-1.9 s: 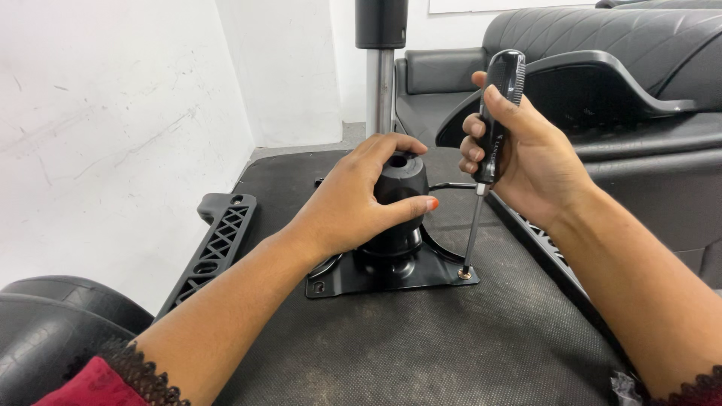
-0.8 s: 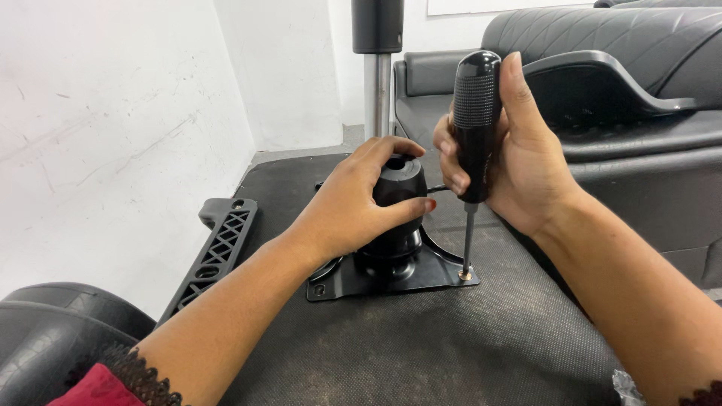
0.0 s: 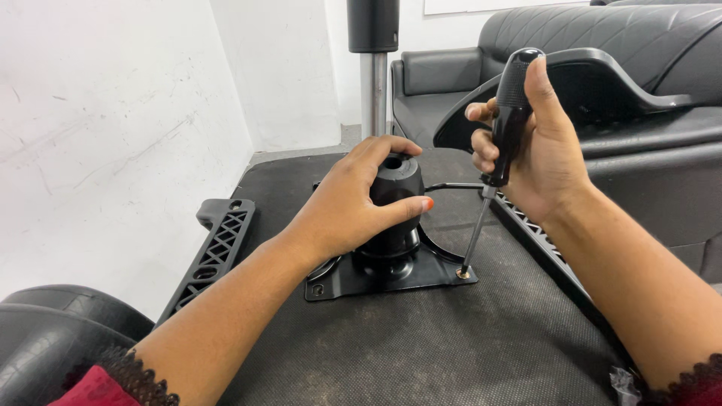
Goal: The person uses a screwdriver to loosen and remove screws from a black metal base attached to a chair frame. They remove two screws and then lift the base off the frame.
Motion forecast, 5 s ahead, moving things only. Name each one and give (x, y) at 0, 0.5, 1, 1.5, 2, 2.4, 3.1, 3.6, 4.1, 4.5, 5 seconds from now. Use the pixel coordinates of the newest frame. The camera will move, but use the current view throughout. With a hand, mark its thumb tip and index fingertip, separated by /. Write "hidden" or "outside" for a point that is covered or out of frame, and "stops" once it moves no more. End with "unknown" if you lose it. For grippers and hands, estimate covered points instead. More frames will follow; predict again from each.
black-handled screwdriver: (499, 162) (482, 161) (490, 160) (467, 161) (477, 161) (462, 162) (446, 164) (456, 163) (450, 164) (470, 162) (465, 163)
right hand: (555, 66)/(493, 111) (531, 63)/(466, 111) (535, 66)/(484, 109) (504, 84)/(460, 123) (456, 119)/(449, 138) (435, 172)/(434, 146) (442, 162)/(431, 154) (441, 171)/(437, 147) (450, 155)/(438, 146) (446, 154)/(445, 146) (454, 162)/(459, 127)

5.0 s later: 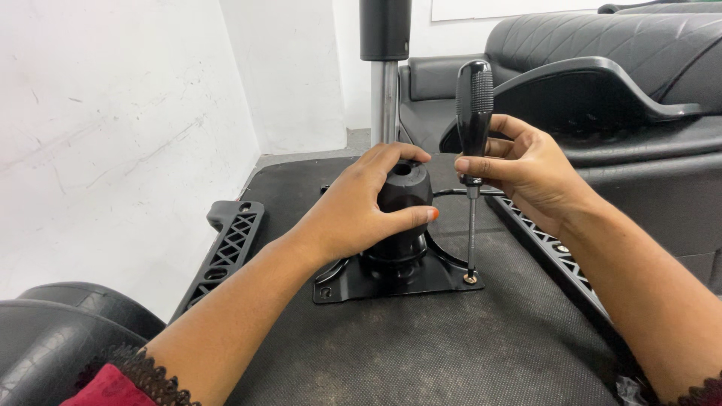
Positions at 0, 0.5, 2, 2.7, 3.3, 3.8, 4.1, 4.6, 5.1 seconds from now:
black-handled screwdriver: (473, 168) (478, 169) (460, 169) (459, 169) (462, 169) (470, 167) (463, 168) (457, 168) (470, 166)
left hand: (436, 219)/(424, 161) (436, 220)/(424, 161) (424, 219)/(400, 171) stops
right hand: (462, 167)/(467, 132) (458, 152)/(459, 140) (460, 151)/(453, 137) (462, 149)/(451, 137) (465, 150)/(457, 130) (458, 154)/(456, 139) (470, 142)/(451, 135) (461, 149)/(453, 127) (460, 152)/(457, 127)

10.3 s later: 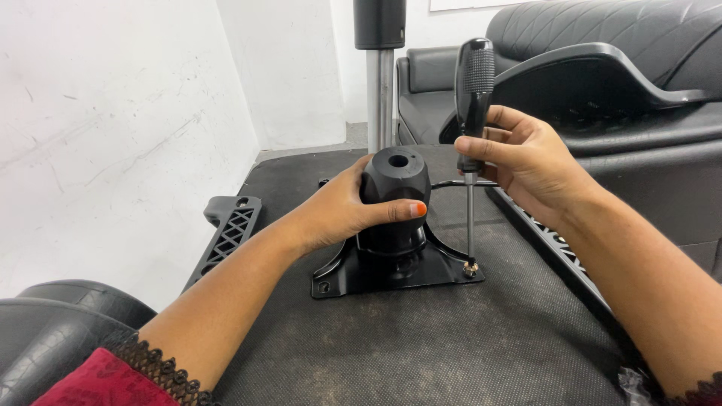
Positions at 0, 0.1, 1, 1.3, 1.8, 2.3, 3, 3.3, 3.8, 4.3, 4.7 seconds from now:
right hand: (461, 144)/(462, 129) (465, 138)/(460, 128) (459, 147)/(461, 128) (467, 132)/(452, 132) (462, 146)/(460, 125) (459, 137)/(450, 126) (461, 141)/(461, 124) (473, 132)/(457, 125) (461, 144)/(460, 117) (468, 130)/(460, 126) (460, 143)/(459, 119)

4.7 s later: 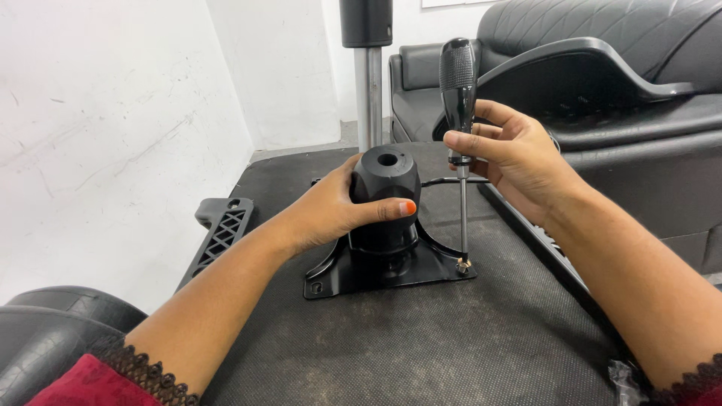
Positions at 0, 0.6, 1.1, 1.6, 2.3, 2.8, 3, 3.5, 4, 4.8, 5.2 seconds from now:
black-handled screwdriver: (460, 151) (461, 170) (499, 137) (488, 144) (467, 146) (470, 146) (461, 150) (455, 153) (469, 153) (488, 137) (485, 140)
right hand: (450, 140)/(448, 115) (450, 128)/(435, 130) (505, 83)/(504, 98) (485, 95)/(486, 102) (474, 115)/(465, 98) (467, 129)/(469, 92) (465, 122)/(451, 115) (463, 143)/(449, 112) (475, 121)/(462, 115) (484, 100)/(481, 92) (480, 104)/(477, 100)

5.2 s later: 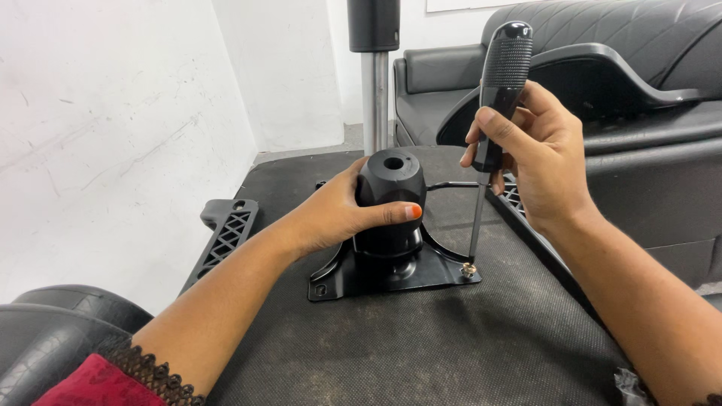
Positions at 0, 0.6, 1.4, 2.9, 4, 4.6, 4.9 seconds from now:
black-handled screwdriver: (491, 145) (497, 140) (497, 141) (471, 161) (477, 214) (472, 228) (452, 211)
left hand: (415, 217)/(389, 165) (416, 216)/(388, 165) (415, 216)/(386, 164) (414, 218)/(387, 164) (445, 206)/(438, 150) (429, 201)/(424, 164) (430, 199)/(425, 164)
right hand: (486, 111)/(483, 106) (497, 103)/(492, 87) (496, 105)/(497, 94) (459, 149)/(462, 117) (445, 195)/(458, 166) (447, 222)/(466, 195) (464, 282)/(447, 261)

